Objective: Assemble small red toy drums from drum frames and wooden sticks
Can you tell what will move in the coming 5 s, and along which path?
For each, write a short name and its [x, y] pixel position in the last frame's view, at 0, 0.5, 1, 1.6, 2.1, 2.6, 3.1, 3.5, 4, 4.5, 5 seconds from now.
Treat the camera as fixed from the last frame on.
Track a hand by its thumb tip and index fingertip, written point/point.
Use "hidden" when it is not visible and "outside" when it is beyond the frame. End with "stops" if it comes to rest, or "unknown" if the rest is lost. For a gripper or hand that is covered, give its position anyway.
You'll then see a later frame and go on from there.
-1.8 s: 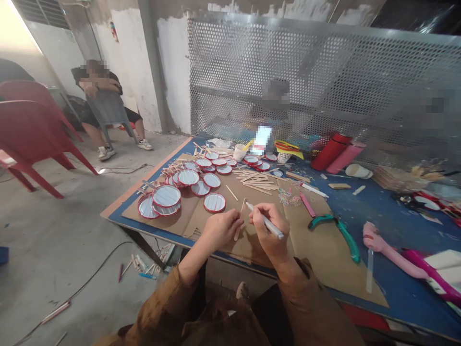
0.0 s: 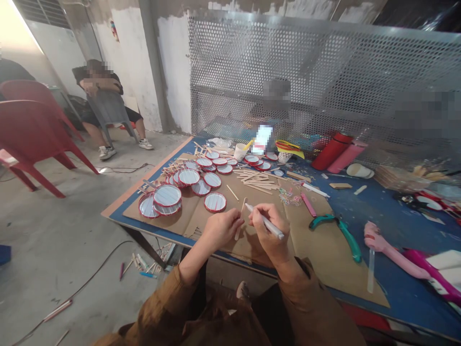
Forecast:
white marker pen: [265, 221] [267, 221] [267, 219] [267, 219] [268, 219] [267, 219] [273, 218] [268, 211] [273, 221] [269, 218] [268, 217]
right hand: [255, 211]/[254, 212] [258, 209]/[256, 212] [258, 208]/[256, 209] [258, 208]/[257, 210] [258, 209]/[257, 210] [257, 209]/[257, 211] [263, 206]/[261, 203] [259, 202]/[256, 194] [266, 211]/[262, 211] [263, 210]/[261, 209] [263, 207]/[261, 208]

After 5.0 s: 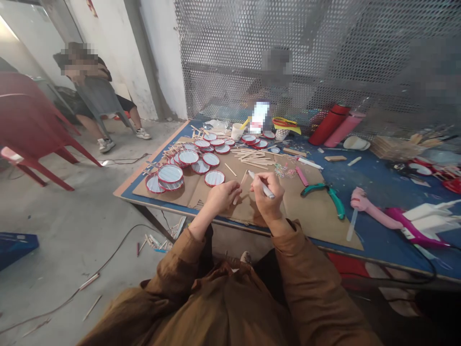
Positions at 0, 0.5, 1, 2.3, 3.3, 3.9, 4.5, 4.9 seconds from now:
right hand: [257, 177]/[256, 178] [258, 178]/[256, 179] [256, 179]/[255, 179] [252, 187]/[252, 185] stops

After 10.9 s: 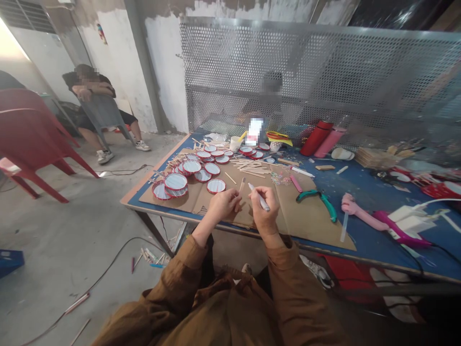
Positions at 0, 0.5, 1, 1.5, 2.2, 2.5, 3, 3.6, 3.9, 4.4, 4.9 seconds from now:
white marker pen: [259, 197] [257, 195] [255, 194] [257, 196] [291, 192] stops
pink marker pen: [296, 184] [296, 184] [296, 184] [296, 184] [292, 175] [291, 171] [288, 166] [268, 196] [259, 200] stops
right hand: [254, 191]/[254, 191] [251, 191]/[253, 188] [250, 192]/[252, 188] [251, 191]/[251, 190] [296, 191]/[288, 188] [295, 178]/[297, 179] [287, 171]/[283, 169] [262, 189]/[262, 190] [254, 196]/[254, 196] stops

